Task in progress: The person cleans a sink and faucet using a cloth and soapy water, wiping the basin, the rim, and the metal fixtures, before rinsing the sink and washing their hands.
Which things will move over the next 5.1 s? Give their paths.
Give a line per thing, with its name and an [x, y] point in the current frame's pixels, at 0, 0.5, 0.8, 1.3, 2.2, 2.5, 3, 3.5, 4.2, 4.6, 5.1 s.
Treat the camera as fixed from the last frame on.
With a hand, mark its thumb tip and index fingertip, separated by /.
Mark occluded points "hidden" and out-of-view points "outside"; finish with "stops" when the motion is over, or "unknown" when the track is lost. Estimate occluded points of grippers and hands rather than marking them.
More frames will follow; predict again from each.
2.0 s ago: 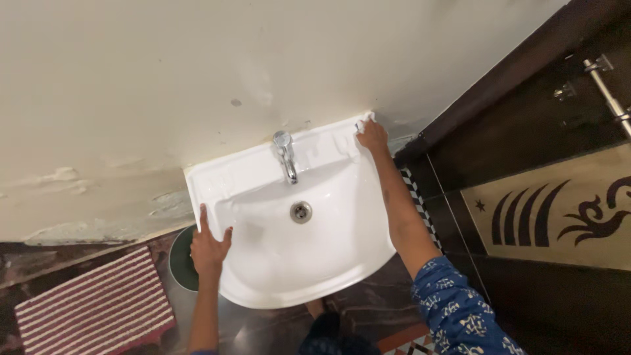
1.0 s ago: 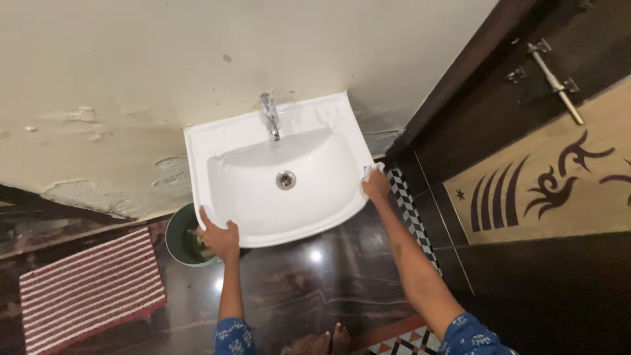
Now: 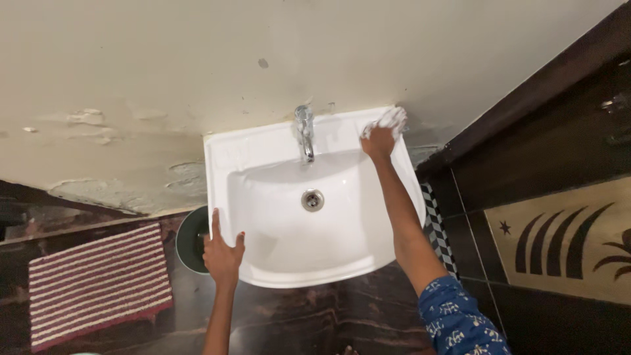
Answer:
blue scrub pad: [385, 123] [334, 136] [344, 141] [377, 131] [386, 137] [346, 129] [376, 149] [386, 150] [330, 214] [284, 208] [361, 198]
left hand: [243, 236]/[213, 210] [238, 233]/[209, 207] [239, 234]/[209, 207] [244, 224]/[216, 193] [240, 211]/[213, 179] [243, 225]/[213, 194] [243, 239]/[211, 216] [242, 233]/[208, 207] [246, 227]/[207, 202] [252, 233]/[213, 208] [261, 231]/[253, 217]
right hand: [364, 131]/[377, 134] [316, 159]/[321, 152] [328, 165]/[333, 146] [359, 135]/[369, 141] [367, 145]/[373, 138] [335, 147]/[339, 136] [373, 165]/[366, 148] [387, 174]/[387, 164] [317, 225]/[311, 206] [274, 216]/[270, 198] [350, 204]/[351, 184]

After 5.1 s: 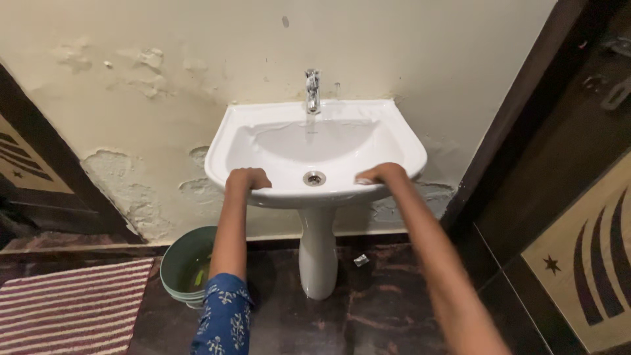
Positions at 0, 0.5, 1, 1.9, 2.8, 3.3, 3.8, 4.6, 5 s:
blue scrub pad: [366, 180] [297, 190] [361, 183] [346, 146] [394, 102] [382, 85] [357, 84] [363, 75] [334, 76]
left hand: [267, 188]/[262, 184] [282, 188]/[270, 182] [283, 181]/[271, 180] [286, 183]/[273, 187] [253, 198]/[242, 173] [246, 189]/[212, 173] [248, 182]/[220, 174] [247, 184]/[214, 172] [253, 180]/[221, 164]
right hand: [354, 177]/[356, 173] [291, 183]/[294, 180] [356, 173]/[356, 168] [340, 185]/[348, 182] [399, 187]/[399, 176] [383, 172]/[394, 155] [357, 154]/[367, 162] [380, 164]/[369, 156] [357, 166]/[333, 169]

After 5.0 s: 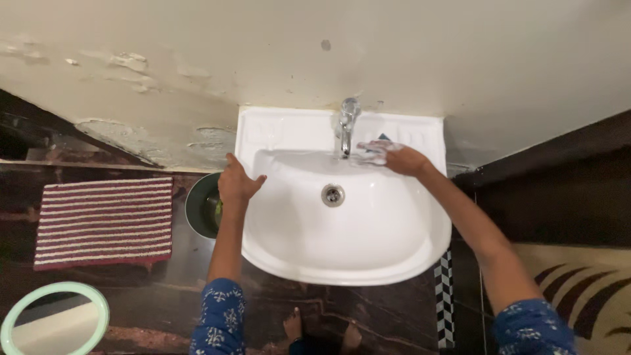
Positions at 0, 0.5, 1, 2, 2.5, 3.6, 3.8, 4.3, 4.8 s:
blue scrub pad: [380, 149] [307, 160] [392, 168] [390, 130] [397, 147] stops
chrome faucet handle: [349, 110] [349, 110] [349, 110] [349, 110] [364, 123] [356, 132] stops
left hand: [265, 178]/[226, 155] [266, 165]/[233, 150] [262, 185]/[231, 162] [268, 197]/[243, 181] [309, 213]/[290, 202] [341, 244]/[335, 235] [338, 243]/[335, 232] [327, 196]/[337, 194] [359, 184]/[370, 190]
right hand: [384, 156]/[356, 160] [306, 160]/[285, 164] [387, 179]/[378, 170] [384, 125]/[389, 107] [353, 133]/[352, 120] [321, 200]/[309, 207] [325, 206]/[313, 208] [330, 195]/[331, 197] [347, 207]/[345, 206]

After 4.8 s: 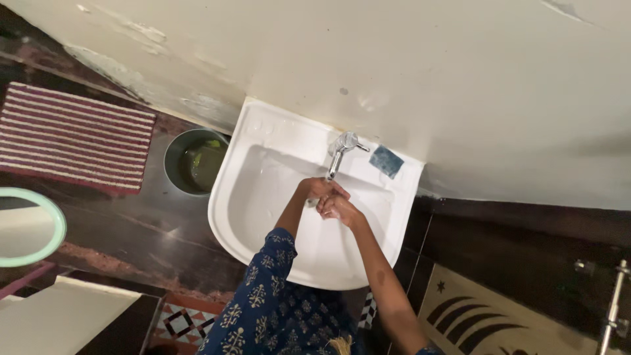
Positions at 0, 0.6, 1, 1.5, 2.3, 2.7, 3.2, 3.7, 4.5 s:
left hand: [342, 187]/[350, 196] [300, 179]/[308, 176] [288, 177]/[301, 173] [285, 185]/[296, 183] [314, 162]/[321, 163] [312, 161]/[318, 162] [303, 173]/[322, 168] [307, 171]/[323, 167] [321, 150]/[338, 141]
right hand: [324, 205]/[323, 203] [317, 162]/[310, 164] [338, 170]/[333, 162] [332, 171]/[329, 169] [367, 138]/[360, 127] [375, 150]/[365, 152] [343, 181]/[334, 172] [339, 178]/[333, 175] [357, 152]/[350, 142]

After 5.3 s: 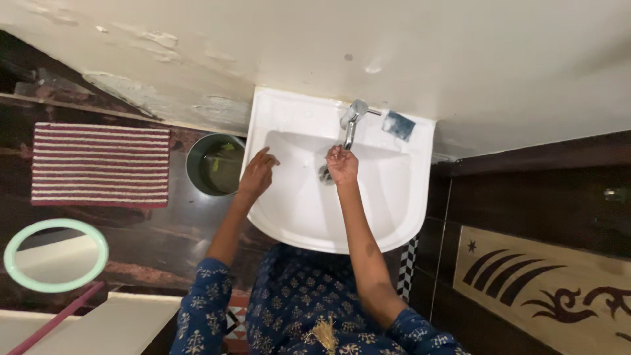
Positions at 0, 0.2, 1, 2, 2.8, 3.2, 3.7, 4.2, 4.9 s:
right hand: [341, 145]/[341, 147] [333, 134]/[331, 131] [320, 126]/[325, 109] [273, 109]/[272, 93] [271, 118]/[265, 106] [279, 103]/[270, 88] [293, 151]/[293, 151] [346, 140]/[342, 141] [325, 134]/[319, 122]

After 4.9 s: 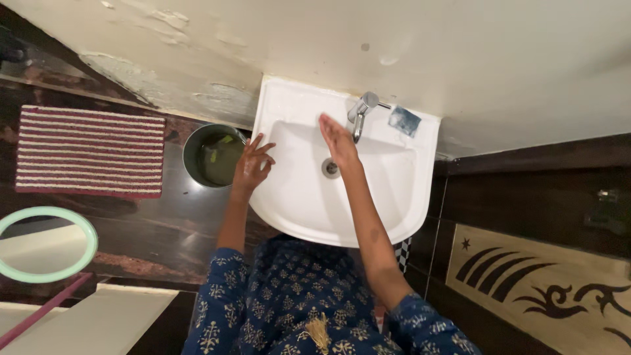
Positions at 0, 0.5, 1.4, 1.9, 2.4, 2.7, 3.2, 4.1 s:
left hand: [269, 163]/[270, 165] [268, 160]/[268, 162] [270, 154]/[270, 155] [270, 150]/[271, 152] [271, 149]/[271, 150] [265, 160]/[267, 162] stops
right hand: [327, 131]/[321, 119] [348, 140]/[346, 138] [297, 105]/[298, 90] [308, 107]/[305, 87] [288, 115]/[275, 99] [289, 97]/[278, 79] [292, 122]/[281, 104] [314, 158]/[306, 148]

